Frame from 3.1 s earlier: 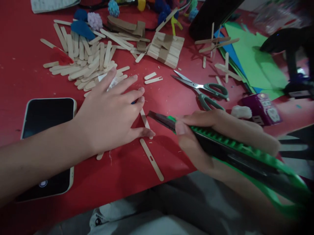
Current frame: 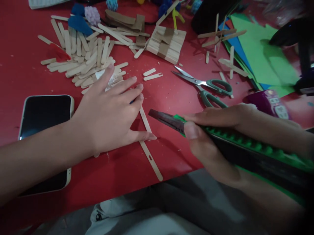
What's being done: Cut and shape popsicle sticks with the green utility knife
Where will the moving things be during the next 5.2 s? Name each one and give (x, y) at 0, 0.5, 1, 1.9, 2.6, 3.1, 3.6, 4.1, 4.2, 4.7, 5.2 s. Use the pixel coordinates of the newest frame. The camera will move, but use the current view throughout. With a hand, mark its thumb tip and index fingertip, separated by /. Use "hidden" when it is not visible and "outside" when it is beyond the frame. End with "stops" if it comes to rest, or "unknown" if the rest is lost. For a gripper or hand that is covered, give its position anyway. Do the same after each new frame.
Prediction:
green utility knife: hidden (221, 151) (225, 138) (230, 118) (217, 114) (219, 124) (219, 126) (223, 115) (222, 115) (216, 116) (218, 124)
wooden popsicle stick with a small mark: (145, 119) (144, 119) (148, 115) (145, 111) (139, 113) stops
left hand: (151, 129)/(151, 103) (151, 130)/(151, 101) (146, 117)/(140, 105) (141, 109)/(139, 108) (142, 122)/(142, 99) (144, 123)/(142, 100) (144, 129)/(142, 97) (142, 129)/(145, 98) (142, 130)/(144, 99) (140, 130)/(143, 101) (137, 126)/(145, 104)

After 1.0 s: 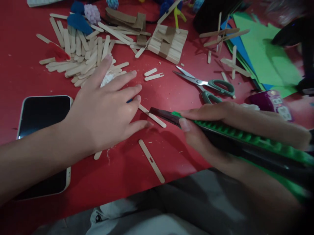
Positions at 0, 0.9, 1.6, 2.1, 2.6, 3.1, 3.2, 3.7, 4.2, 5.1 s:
green utility knife: (235, 138) (240, 117) (226, 112) (228, 123) (229, 125) (233, 113) (232, 113) (226, 114) (227, 123) (220, 117)
wooden popsicle stick with a small mark: (150, 115) (148, 110) (141, 113) (141, 113) (141, 113) (141, 113) (141, 113) (141, 112) (140, 113) (138, 113)
left hand: (148, 116)/(142, 105) (144, 107)/(142, 107) (144, 122)/(145, 98) (147, 122)/(144, 99) (146, 129)/(144, 96) (144, 129)/(147, 98) (145, 129)/(147, 98) (143, 130)/(145, 100) (139, 126)/(147, 103) (134, 129)/(145, 102)

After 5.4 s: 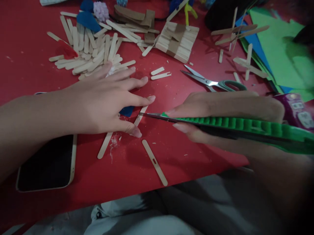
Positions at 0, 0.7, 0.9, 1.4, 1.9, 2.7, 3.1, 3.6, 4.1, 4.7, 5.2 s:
green utility knife: (233, 128) (238, 131) (237, 131) (234, 134) (237, 130) (236, 132) (241, 138) (234, 131) (232, 131) (227, 131) (229, 131)
left hand: (137, 130)/(147, 103) (138, 129)/(149, 102) (139, 129)/(148, 102) (141, 123)/(149, 100) (141, 127)/(148, 102) (141, 129)/(149, 102) (141, 126)/(149, 102) (141, 128)/(149, 103) (143, 126)/(148, 102) (142, 124)/(149, 103) (145, 128)/(147, 102)
right hand: (179, 125)/(166, 121) (181, 128)/(162, 121) (181, 124)/(164, 121) (184, 126)/(169, 124) (184, 126)/(174, 121) (179, 126)/(168, 123) (183, 129)/(171, 125) (180, 127)/(169, 124) (180, 127)/(168, 123) (181, 126)/(167, 121) (174, 128)/(161, 122)

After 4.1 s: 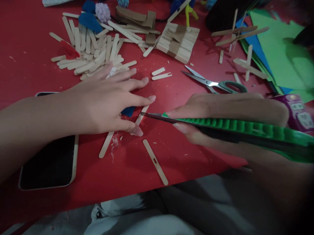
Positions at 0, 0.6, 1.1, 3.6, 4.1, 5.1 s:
green utility knife: (233, 130) (229, 130) (230, 130) (239, 104) (213, 108) (221, 119)
wooden popsicle stick with a small mark: (142, 114) (142, 114) (142, 115) (150, 119) stops
left hand: (144, 126)/(149, 102) (143, 123)/(150, 103) (146, 127)/(148, 102) (153, 133)/(157, 102) stops
right hand: (181, 126)/(169, 122) (182, 126)/(168, 121) (175, 128)/(163, 122) unknown

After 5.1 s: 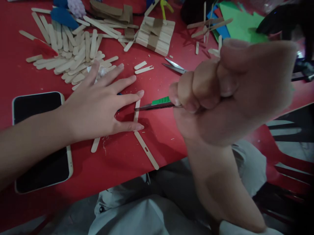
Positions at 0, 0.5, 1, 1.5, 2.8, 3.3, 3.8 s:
green utility knife: (179, 100) (177, 104) (183, 104) (188, 99) (167, 100) hidden hidden

